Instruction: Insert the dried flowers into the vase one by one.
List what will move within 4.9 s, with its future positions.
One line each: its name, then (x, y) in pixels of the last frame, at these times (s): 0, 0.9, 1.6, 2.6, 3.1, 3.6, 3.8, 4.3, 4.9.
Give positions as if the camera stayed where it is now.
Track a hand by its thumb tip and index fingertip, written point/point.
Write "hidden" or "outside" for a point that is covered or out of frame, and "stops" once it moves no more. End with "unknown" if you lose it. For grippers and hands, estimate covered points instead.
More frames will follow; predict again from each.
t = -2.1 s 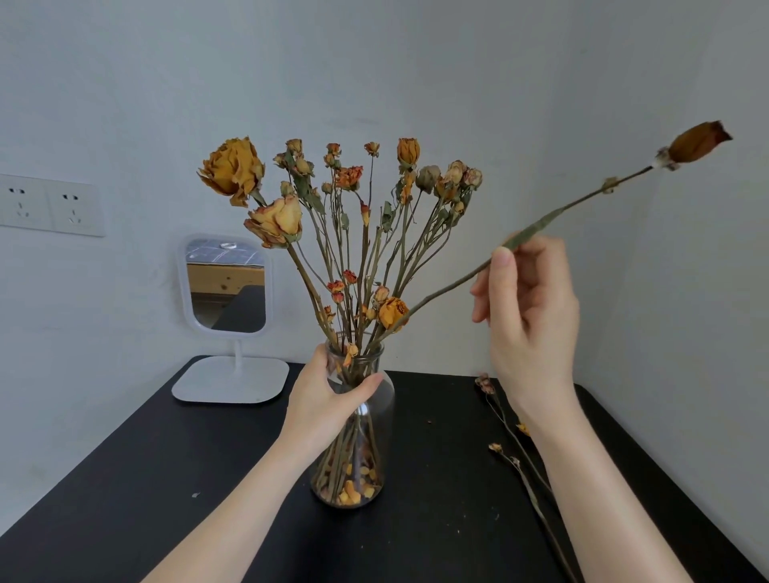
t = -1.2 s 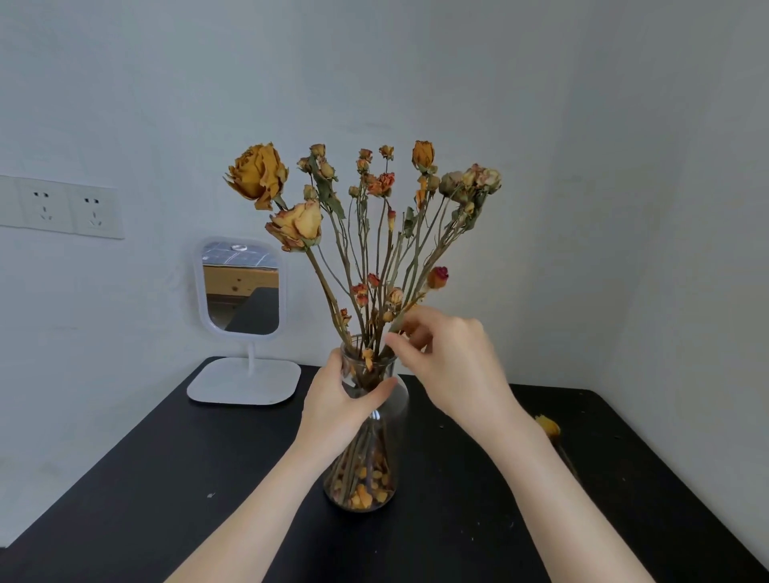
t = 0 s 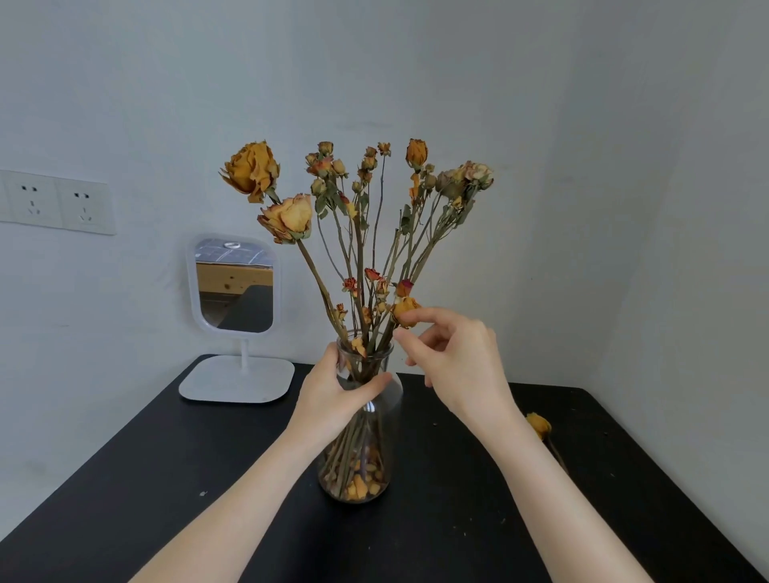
short dried stem with small orange bud: (549, 506) (549, 506) (574, 520) (333, 408) (383, 317) (395, 308) (405, 328) (401, 312) (388, 323)
long dried stem with pink buds: (538, 455) (538, 455) (632, 494) (544, 386) (536, 367) (544, 369) (539, 371) stops
left hand: (393, 374)/(366, 339) (523, 488)/(512, 483) (523, 483)/(511, 494) (323, 403)/(324, 414) (383, 316)/(380, 316) (391, 309)/(383, 306) (406, 327)/(397, 315) (405, 325)/(392, 312) (394, 324)/(380, 320)
right hand: (396, 329)/(397, 309) (579, 474)/(578, 469) (549, 491)/(552, 499) (495, 382)/(494, 377) (493, 374)/(493, 371) (493, 378)/(492, 375) (488, 380)/(489, 376) stops

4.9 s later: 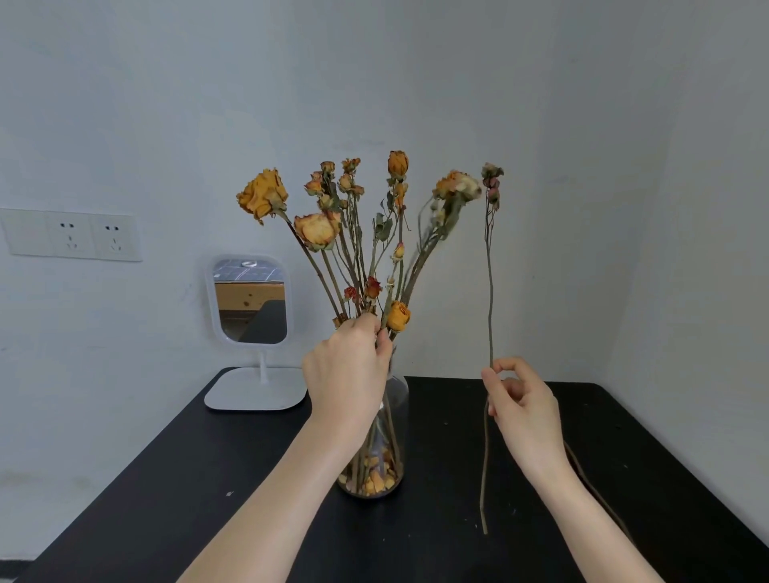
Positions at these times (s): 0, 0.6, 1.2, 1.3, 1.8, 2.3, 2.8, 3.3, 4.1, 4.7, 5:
clear glass vase: (380, 433) (378, 429) (363, 432) (364, 431) (362, 434) (364, 435) (364, 436) (363, 435) (359, 438) (363, 431) (366, 428)
long dried stem with pink buds: (490, 350) (504, 332) (556, 255) (568, 234) (558, 186) (517, 172) (403, 200) (393, 229) (378, 301) (368, 309) (360, 303)
left hand: (392, 325)/(380, 323) (399, 370)/(349, 344) (382, 378)/(360, 345) (392, 376)/(365, 344) (385, 379)/(356, 343) (390, 380)/(350, 333) (391, 383)/(351, 342) (389, 381)/(354, 343) (385, 385)/(355, 352) (385, 380)/(357, 351) (396, 370)/(362, 353)
right hand: (483, 371)/(485, 370) (494, 354)/(490, 354) (523, 294)/(513, 299) (527, 281)/(514, 287) (508, 236)/(493, 251) (473, 222)/(457, 239) (390, 253)/(383, 262) (362, 295)/(368, 302) (357, 333)/(360, 342) (441, 371)/(442, 374) (566, 464)/(585, 449)

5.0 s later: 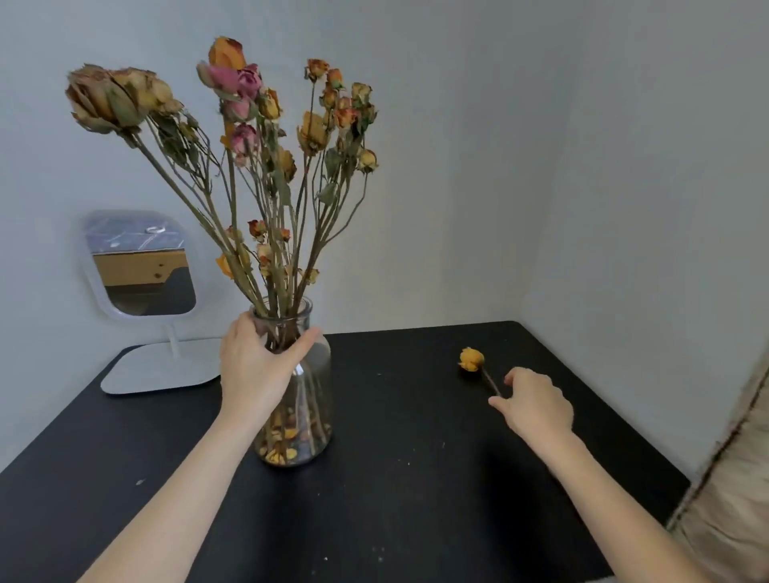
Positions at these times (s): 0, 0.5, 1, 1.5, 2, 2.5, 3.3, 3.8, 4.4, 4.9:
clear glass vase: (292, 391) (297, 392) (296, 392) (282, 406) (275, 401) (274, 396) stops
bouquet of dried flowers: (267, 202) (267, 202) (267, 203) (250, 207) (243, 207) (234, 208) stops
long dried stem with pink buds: (270, 252) (270, 252) (258, 258) (206, 258) (189, 249) (184, 237) (175, 227) stops
yellow dried rose stem: (501, 397) (537, 437) (497, 392) (411, 282) (398, 165) (325, 124) (267, 237) (266, 256) (267, 274) (271, 281)
left hand: (319, 327)/(282, 313) (316, 330)/(283, 318) (317, 332)/(283, 315) (299, 349)/(274, 312) (299, 341)/(268, 307) (291, 343)/(273, 303) (293, 344)/(272, 300) (292, 342)/(271, 299) (291, 345)/(272, 304) (304, 333)/(258, 294)
right hand: (489, 397)/(506, 380) (511, 420)/(519, 422) (455, 357)/(458, 362) (412, 272)/(404, 278) (398, 187)/(383, 204) (330, 165)/(314, 180) (264, 248)/(274, 260) (258, 231)/(267, 247) (262, 242)/(267, 253) (298, 274)/(299, 270)

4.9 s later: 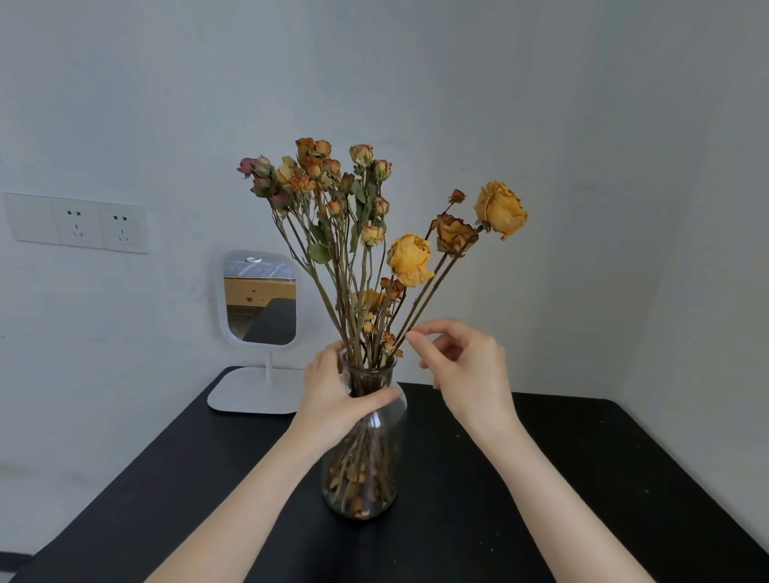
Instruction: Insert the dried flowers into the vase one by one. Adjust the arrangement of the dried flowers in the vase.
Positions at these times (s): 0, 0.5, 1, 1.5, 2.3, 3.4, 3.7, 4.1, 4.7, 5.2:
clear glass vase: (363, 444) (377, 460) (384, 470) (384, 470) (384, 470) (381, 479) (379, 471) (384, 466) stops
bouquet of dried flowers: (365, 262) (376, 274) (393, 284) (386, 246) (386, 274) (383, 277) (391, 270) stops
long dried stem with pink buds: (318, 280) hidden hidden hidden hidden hidden (412, 303) (418, 305) hidden hidden
yellow dried rose stem: (383, 337) (377, 342) (376, 346) (368, 313) (364, 347) (364, 345) (368, 336) (375, 335) stops
left hand: (401, 388)/(358, 341) (399, 403)/(378, 355) (401, 396)/(379, 344) (386, 348)/(387, 323) (371, 407)/(362, 356) (382, 437)/(383, 380) (386, 492)/(370, 394) (374, 428)/(363, 374) (385, 374)/(376, 344) (389, 363)/(385, 339)
right hand: (408, 332)/(409, 329) (447, 368)/(448, 366) (416, 397)/(413, 349) (404, 344)/(406, 346) (409, 392)/(409, 359) (362, 415)/(390, 384) (354, 408)/(396, 379) (369, 401)/(400, 361) (409, 360)/(417, 341) (425, 353)/(436, 331)

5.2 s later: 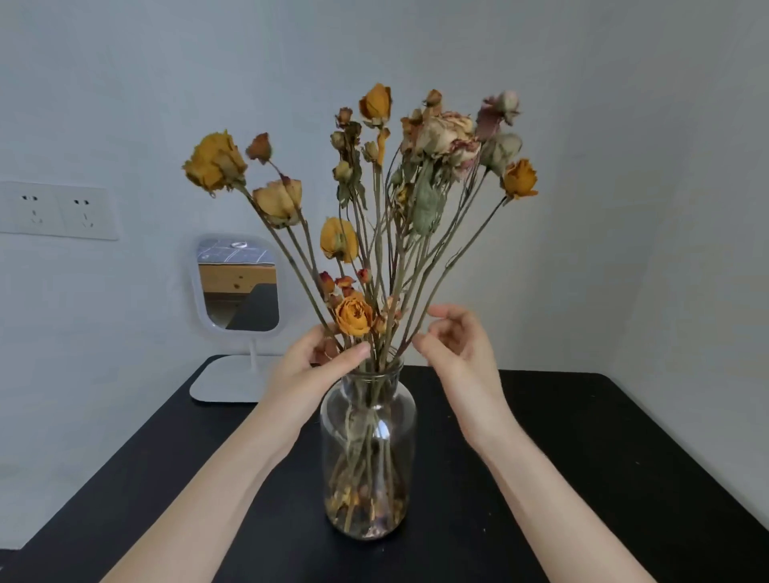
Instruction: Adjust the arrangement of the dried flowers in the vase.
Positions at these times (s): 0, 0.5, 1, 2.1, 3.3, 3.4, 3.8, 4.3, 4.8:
clear glass vase: (368, 453) (368, 453) (368, 453) (368, 453) (369, 447) (373, 444) (381, 411) (394, 354) (397, 343)
bouquet of dried flowers: (371, 246) (372, 249) (376, 248) (373, 242) (378, 242) (381, 232) (403, 220) (409, 211) (407, 211)
long dried stem with pink buds: hidden hidden (416, 280) (434, 279) (432, 283) (434, 273) (448, 258) (447, 240) (442, 237)
yellow dried rose stem: (358, 320) (358, 322) (361, 320) (359, 315) (359, 320) (362, 313) (383, 294) (394, 270) (396, 265)
left hand: (370, 347)/(368, 321) (371, 352)/(369, 331) (366, 347)/(372, 337) (370, 356)/(369, 328) (383, 470)/(363, 381) (382, 463)/(367, 379) (391, 423)/(377, 357) (403, 364)/(386, 319) (403, 348)/(393, 310)
right hand: (410, 334)/(421, 310) (393, 331)/(391, 329) (424, 295)/(412, 298) (379, 339)/(372, 315) (347, 394)/(353, 351) (351, 384)/(358, 342) (367, 351)/(374, 321) (379, 312)/(390, 290) (385, 303)/(393, 285)

